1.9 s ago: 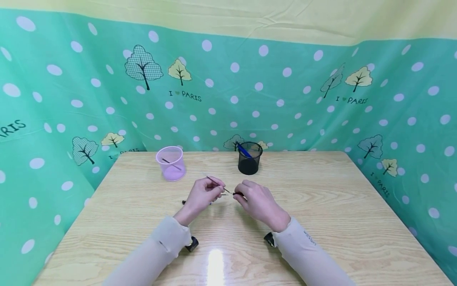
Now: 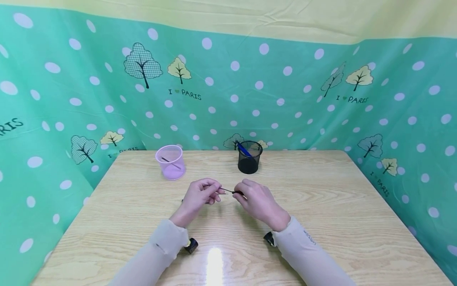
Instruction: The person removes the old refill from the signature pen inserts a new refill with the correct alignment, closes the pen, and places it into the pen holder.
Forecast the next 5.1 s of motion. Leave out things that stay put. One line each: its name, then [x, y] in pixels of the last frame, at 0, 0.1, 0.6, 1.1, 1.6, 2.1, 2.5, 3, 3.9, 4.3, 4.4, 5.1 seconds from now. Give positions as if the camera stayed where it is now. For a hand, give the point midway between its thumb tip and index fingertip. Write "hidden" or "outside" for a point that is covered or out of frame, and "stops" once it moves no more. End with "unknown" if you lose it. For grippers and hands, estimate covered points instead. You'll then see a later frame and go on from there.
left hand: [218, 187] [217, 188] [218, 194] [217, 196] [222, 198] [227, 199] [223, 197] [218, 198] [219, 200] [218, 199] [218, 199] [209, 197]

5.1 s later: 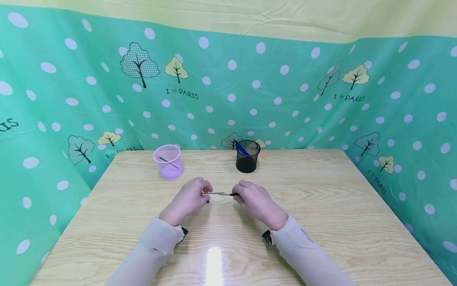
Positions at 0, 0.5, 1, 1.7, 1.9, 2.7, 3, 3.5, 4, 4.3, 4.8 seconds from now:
left hand: [207, 196] [200, 200] [196, 202] [196, 204] [196, 204] [197, 204] [199, 203] [200, 202] [202, 200] stops

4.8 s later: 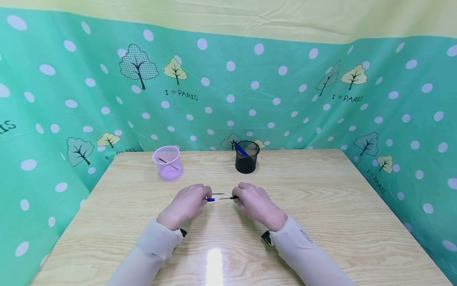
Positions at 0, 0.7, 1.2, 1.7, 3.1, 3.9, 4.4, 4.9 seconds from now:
blue pen barrel: [208, 200] [213, 201] [215, 201] stops
left hand: [204, 202] [209, 203] [212, 203] [213, 204] stops

